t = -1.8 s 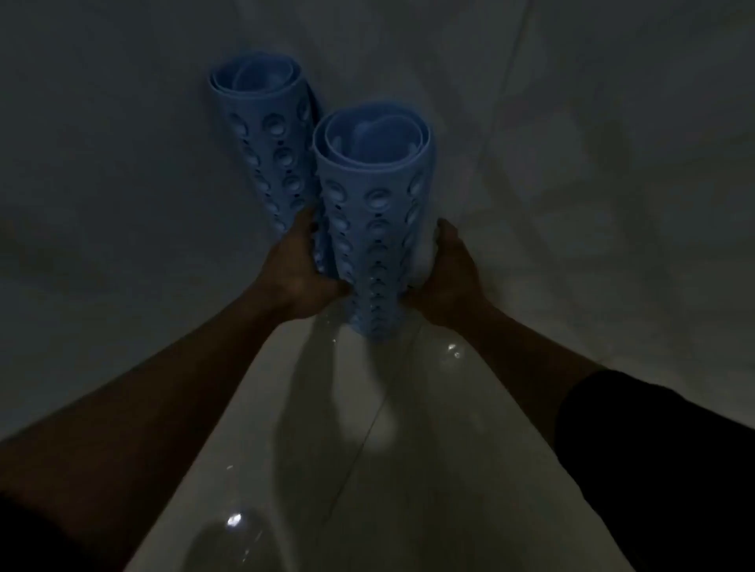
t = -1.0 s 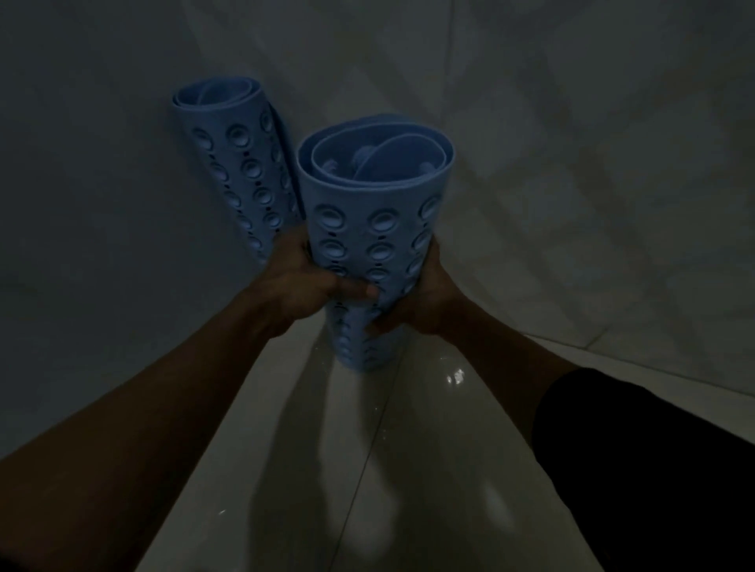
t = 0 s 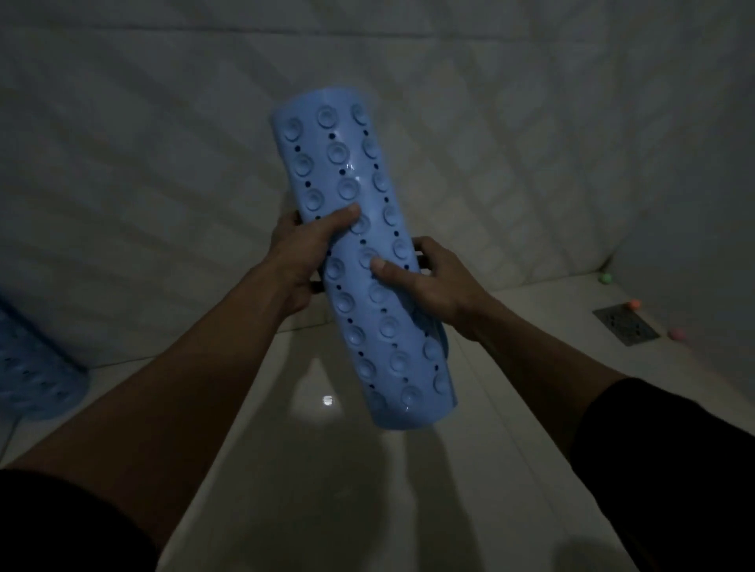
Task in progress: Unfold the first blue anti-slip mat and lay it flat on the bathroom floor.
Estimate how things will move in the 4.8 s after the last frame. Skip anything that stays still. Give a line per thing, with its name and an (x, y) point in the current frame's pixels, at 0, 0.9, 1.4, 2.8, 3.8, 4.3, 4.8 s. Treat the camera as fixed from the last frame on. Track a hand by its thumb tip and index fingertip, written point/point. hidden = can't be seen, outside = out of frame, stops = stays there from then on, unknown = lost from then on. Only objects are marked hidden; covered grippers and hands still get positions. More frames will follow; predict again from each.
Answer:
blue anti-slip mat: (363, 257) (517, 363) (536, 372) (512, 395) (465, 401) (454, 407) (442, 416)
left hand: (364, 205)/(345, 206) (502, 338)/(486, 330) (527, 350)/(509, 343) (498, 389)/(472, 383) (419, 402)/(407, 397) (394, 430)/(372, 421) (354, 461)/(334, 448)
right hand: (375, 263)/(391, 253) (528, 323)/(514, 331) (549, 337)/(534, 341) (507, 375)/(501, 369) (435, 392)/(438, 384) (395, 412)/(403, 387) (345, 430)/(350, 407)

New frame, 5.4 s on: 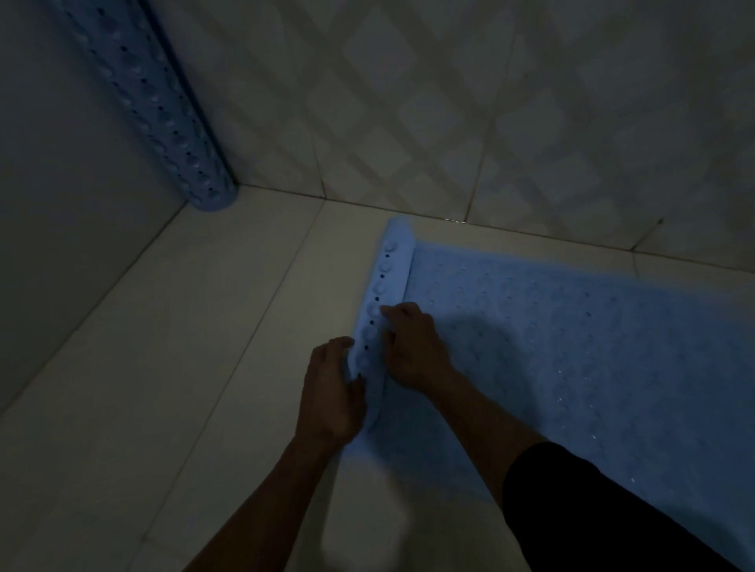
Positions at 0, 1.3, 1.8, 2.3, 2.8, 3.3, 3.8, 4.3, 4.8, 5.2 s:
blue anti-slip mat: (543, 383) (513, 373) (516, 362) stops
left hand: (355, 378)/(349, 352) (374, 293)/(361, 268) (396, 282)/(387, 251) (396, 287)/(390, 258) (397, 286)/(392, 255) (543, 333)/(524, 294) (636, 344)/(628, 304) (632, 345)/(622, 308) (625, 349)/(607, 325) (631, 450)/(620, 400)
right hand: (384, 338)/(386, 313) (427, 284)/(432, 259) (418, 291)/(429, 258) (420, 293)/(428, 259) (422, 293)/(430, 262) (604, 338)/(638, 304) (661, 342)/(693, 312) (655, 343)/(689, 312) (665, 348)/(685, 333) (662, 452)/(684, 412)

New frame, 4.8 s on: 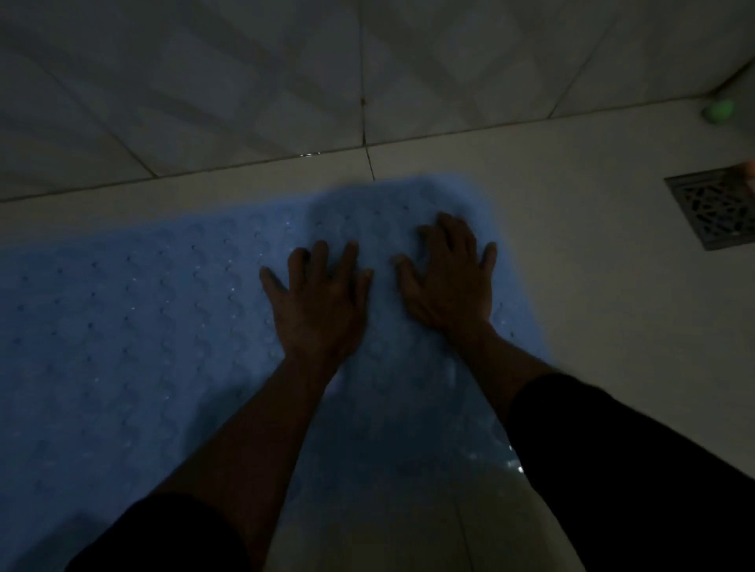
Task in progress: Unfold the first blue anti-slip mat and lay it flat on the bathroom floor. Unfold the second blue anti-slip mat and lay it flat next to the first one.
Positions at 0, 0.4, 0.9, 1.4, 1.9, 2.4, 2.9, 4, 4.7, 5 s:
left hand: (362, 278)/(347, 252) (370, 400)/(357, 346) (364, 390)/(351, 337) (361, 391)/(348, 339) (62, 469)/(19, 422) (48, 433)/(11, 393) (50, 435)/(16, 393) outside outside outside
right hand: (399, 259)/(421, 229) (402, 384)/(419, 328) (398, 385)/(415, 328) (396, 383)/(412, 327) (128, 451)/(133, 377) (88, 418)/(84, 355) (91, 420)/(86, 359) outside outside outside

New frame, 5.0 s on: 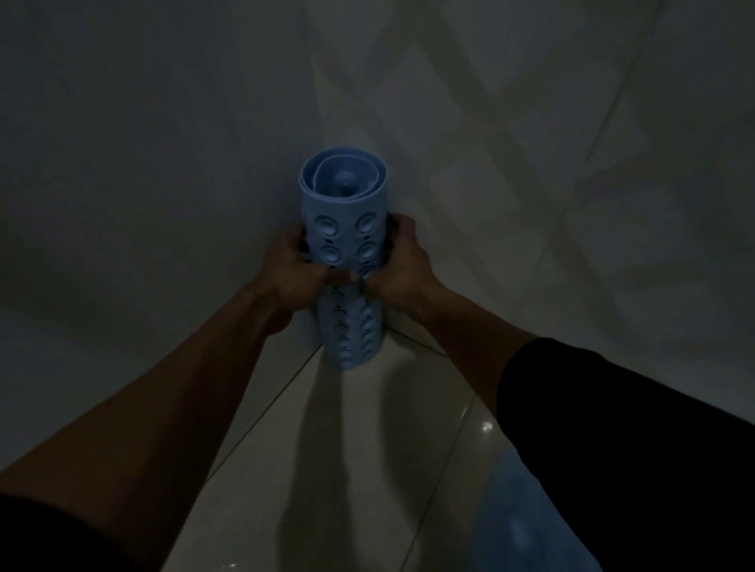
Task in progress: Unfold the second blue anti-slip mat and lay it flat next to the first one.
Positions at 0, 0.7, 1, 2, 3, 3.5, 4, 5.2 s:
blue anti-slip mat: (348, 259) (477, 301) hidden hidden hidden hidden hidden hidden
left hand: (360, 277)/(353, 239) (461, 221)/(420, 163) outside unknown
right hand: (344, 273)/(387, 223) (449, 304)/(506, 211) outside unknown

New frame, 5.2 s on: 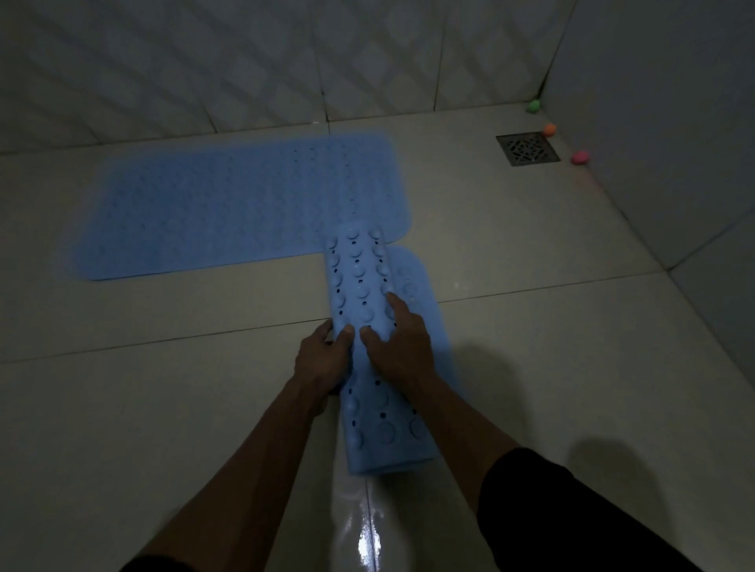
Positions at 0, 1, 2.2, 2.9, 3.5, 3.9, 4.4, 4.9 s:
blue anti-slip mat: (380, 351) (325, 363) (286, 362) (269, 349) (249, 368) (256, 363) (260, 358) (246, 359)
left hand: (358, 321)/(341, 320) (234, 343)/(231, 346) (144, 403)/(123, 381) (53, 425)/(42, 397) (40, 398)/(1, 367) (147, 333)/(125, 311) (148, 329)/(127, 307) (88, 342)/(69, 319)
right hand: (359, 325)/(386, 295) (259, 338)/(283, 309) (184, 349)/(200, 317) (118, 371)/(112, 342) (125, 363)/(123, 337) (168, 319)/(183, 285) (170, 316)/(184, 283) (114, 333)/(114, 298)

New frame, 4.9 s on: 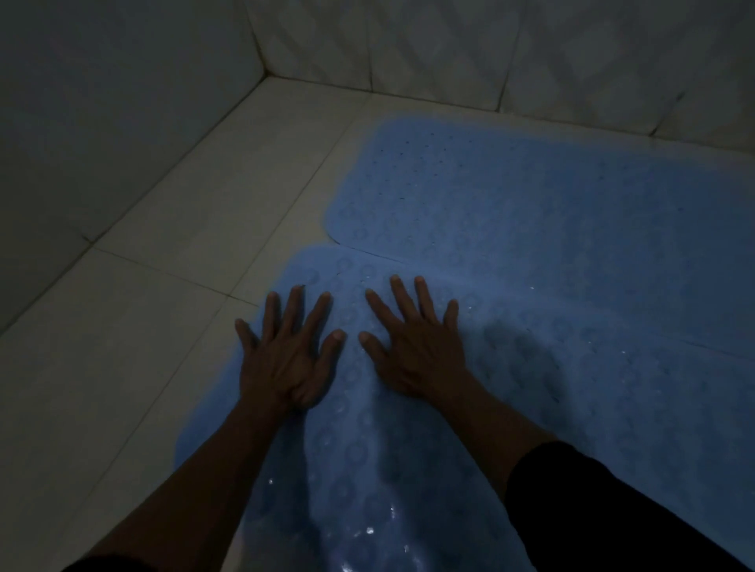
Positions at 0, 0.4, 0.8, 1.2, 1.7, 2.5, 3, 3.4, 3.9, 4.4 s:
left hand: (340, 330)/(323, 290) (335, 333)/(319, 292) (337, 338)/(319, 299) (338, 338)/(319, 296) (326, 350)/(305, 316) (332, 431)/(313, 382) (332, 428)/(315, 380) (348, 437)/(326, 386) (649, 419)/(623, 356) (640, 401)/(622, 345)
right hand: (364, 329)/(372, 284) (357, 332)/(365, 288) (358, 334)/(366, 289) (359, 336)/(367, 289) (361, 357)/(375, 312) (365, 456)/(375, 395) (366, 454)/(374, 395) (398, 469)/(406, 411) (686, 423)/(713, 379) (671, 409)/(696, 366)

